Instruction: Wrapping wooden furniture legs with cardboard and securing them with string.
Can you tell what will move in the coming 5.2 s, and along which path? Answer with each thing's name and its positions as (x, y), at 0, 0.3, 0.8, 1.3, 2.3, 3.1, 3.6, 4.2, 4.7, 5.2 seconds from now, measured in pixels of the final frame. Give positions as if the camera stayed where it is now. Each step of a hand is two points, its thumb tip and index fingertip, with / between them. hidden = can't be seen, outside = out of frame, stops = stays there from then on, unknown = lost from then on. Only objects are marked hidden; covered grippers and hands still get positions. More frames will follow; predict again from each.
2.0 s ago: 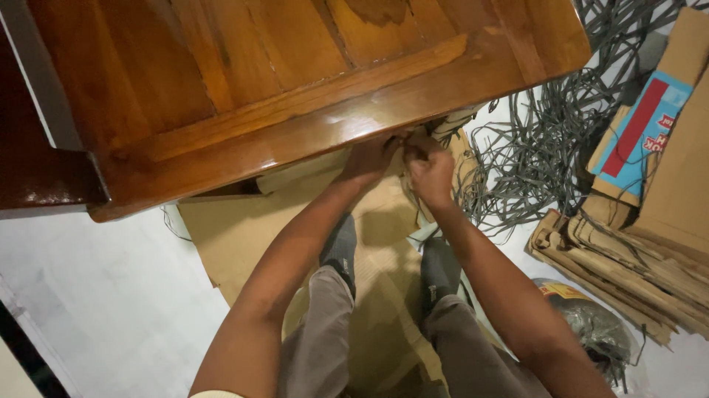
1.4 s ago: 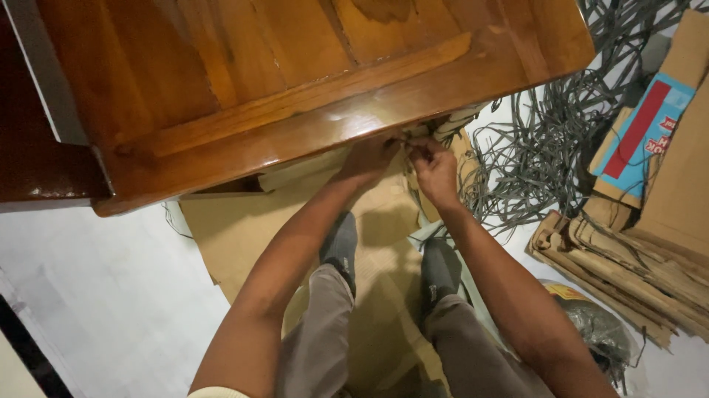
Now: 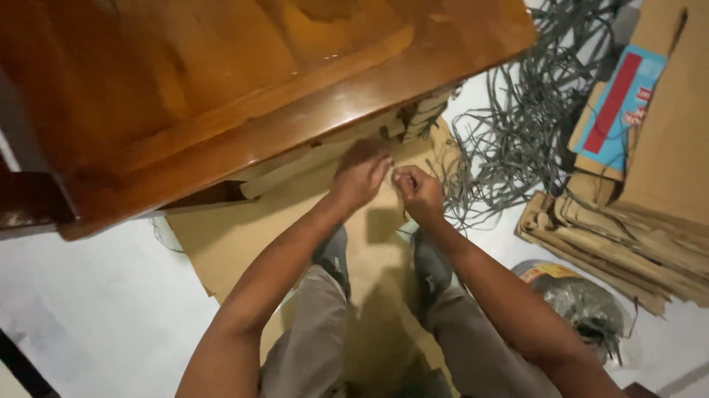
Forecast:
short dark string: hidden hidden (470, 177) (450, 171) (376, 180) (357, 197) (346, 169) (358, 149) (347, 151) (344, 155)
left hand: (390, 160)/(391, 154) (416, 194)/(422, 190) (415, 204)/(418, 199) (432, 180)/(435, 164) (359, 158)/(356, 151) (340, 144)/(327, 157) (344, 146)/(335, 154) (347, 151)/(350, 149) (341, 144)/(336, 160) (338, 138)/(338, 157)
right hand: (398, 178)/(396, 174) (440, 182)/(438, 179) (476, 174)/(476, 166) (462, 165)/(471, 150) (383, 185)/(382, 184) (352, 160)/(349, 160) (352, 179)/(353, 187) (343, 141)/(355, 136) (378, 157)/(363, 158) (344, 173)/(341, 165)

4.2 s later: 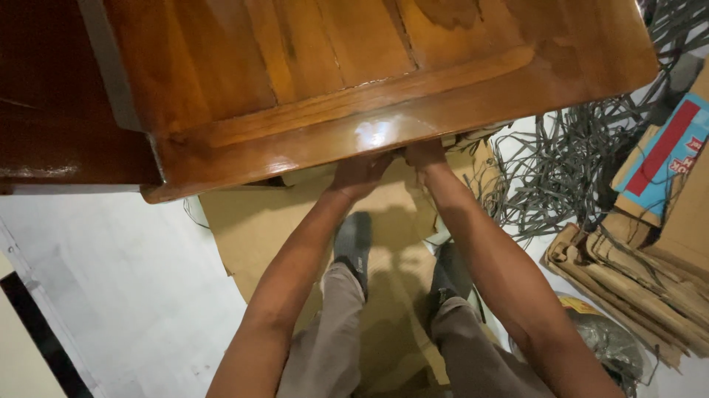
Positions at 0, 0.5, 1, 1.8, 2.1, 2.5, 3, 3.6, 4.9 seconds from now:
short dark string: (403, 155) (393, 155) (389, 158) (402, 157) stops
left hand: (396, 156)/(397, 154) (392, 147)/(380, 162) (391, 141)/(383, 159) (400, 155)/(387, 165) (401, 155)/(390, 165) (403, 156)/(388, 168) (402, 155)/(386, 167) (393, 158)/(389, 156) (381, 152)/(374, 150)
right hand: (387, 144)/(400, 142) (422, 166)/(406, 165) (386, 176)/(383, 168) (400, 185)/(411, 189) (392, 174)/(400, 179) (405, 155)/(410, 160) (403, 162)/(399, 157) (406, 160)/(402, 158) (404, 177)/(402, 172)

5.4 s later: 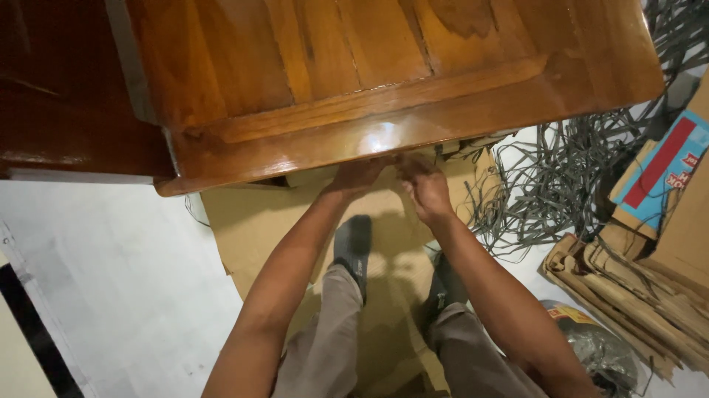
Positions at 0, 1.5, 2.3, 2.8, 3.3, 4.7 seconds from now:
left hand: (393, 157)/(395, 160) (397, 156)/(388, 159) (394, 159)/(391, 155) (388, 158)/(400, 146) (402, 151)/(386, 168) (437, 186)/(441, 182)
right hand: (408, 164)/(401, 158) (398, 157)/(398, 153) (403, 159)/(400, 159) (399, 162)/(397, 160) (400, 178)/(401, 174) (452, 197)/(450, 192)

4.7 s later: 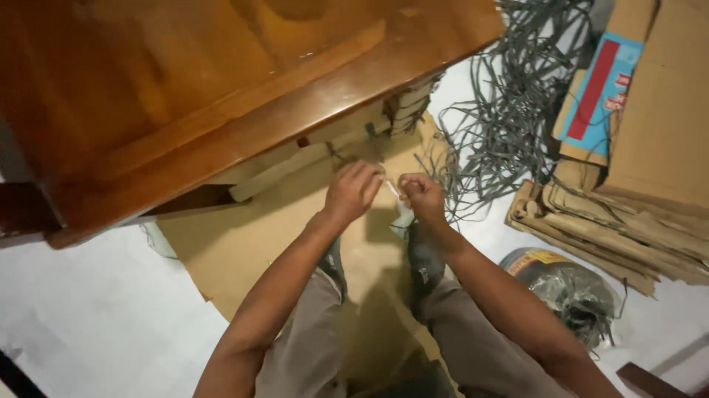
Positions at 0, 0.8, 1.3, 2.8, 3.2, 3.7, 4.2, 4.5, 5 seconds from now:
short dark string: hidden (439, 173) (394, 185) (331, 203) (328, 204) (312, 173) (328, 159) (323, 162) (315, 165)
left hand: (380, 177)/(383, 172) (389, 204)/(393, 202) (394, 184)/(392, 175) (297, 160)/(295, 155) (302, 158)/(300, 155) (296, 157)/(297, 156) (296, 157)/(298, 158) stops
right hand: (405, 182)/(403, 178) (438, 173)/(439, 165) (392, 188)/(395, 180) (314, 172)/(312, 172) (303, 176)/(305, 177) (315, 177)/(312, 177) (334, 144)/(340, 147) (325, 154)/(336, 157) (322, 167)/(322, 167)

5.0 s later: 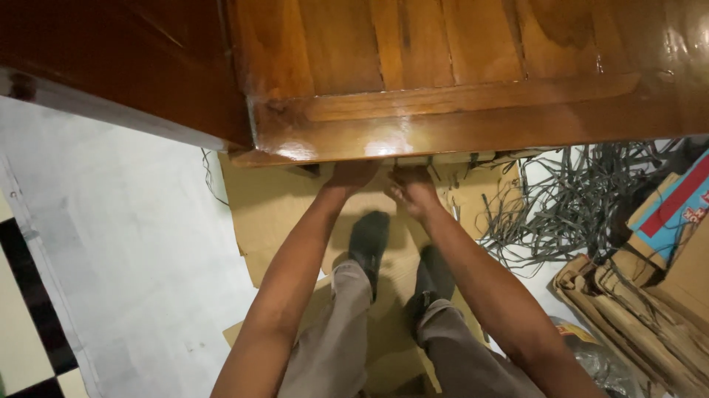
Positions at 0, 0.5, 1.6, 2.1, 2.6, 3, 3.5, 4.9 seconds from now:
right hand: (396, 170)/(395, 169) (394, 179)/(392, 174) (397, 184)/(403, 184) (402, 157)/(407, 157) (405, 160)/(405, 160) (411, 162)/(407, 167) (410, 161)/(408, 165) (401, 161)/(406, 161)

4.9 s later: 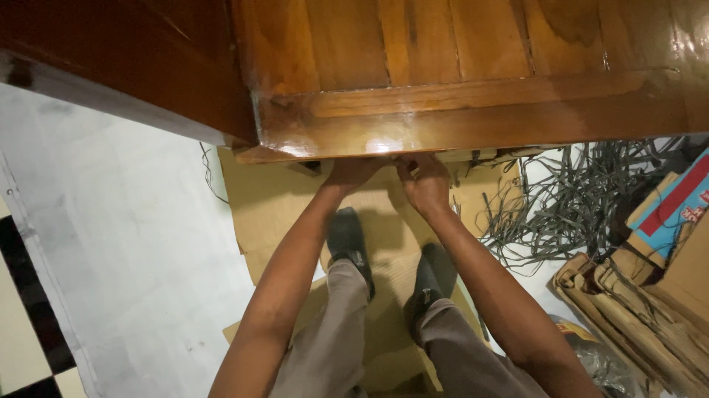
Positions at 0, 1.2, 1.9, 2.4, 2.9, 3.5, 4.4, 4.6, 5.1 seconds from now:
right hand: (399, 161)/(403, 161) (404, 175)/(405, 169) (396, 173)/(402, 164) (397, 166)/(403, 165) (404, 178)/(402, 175) (401, 164)/(399, 162) stops

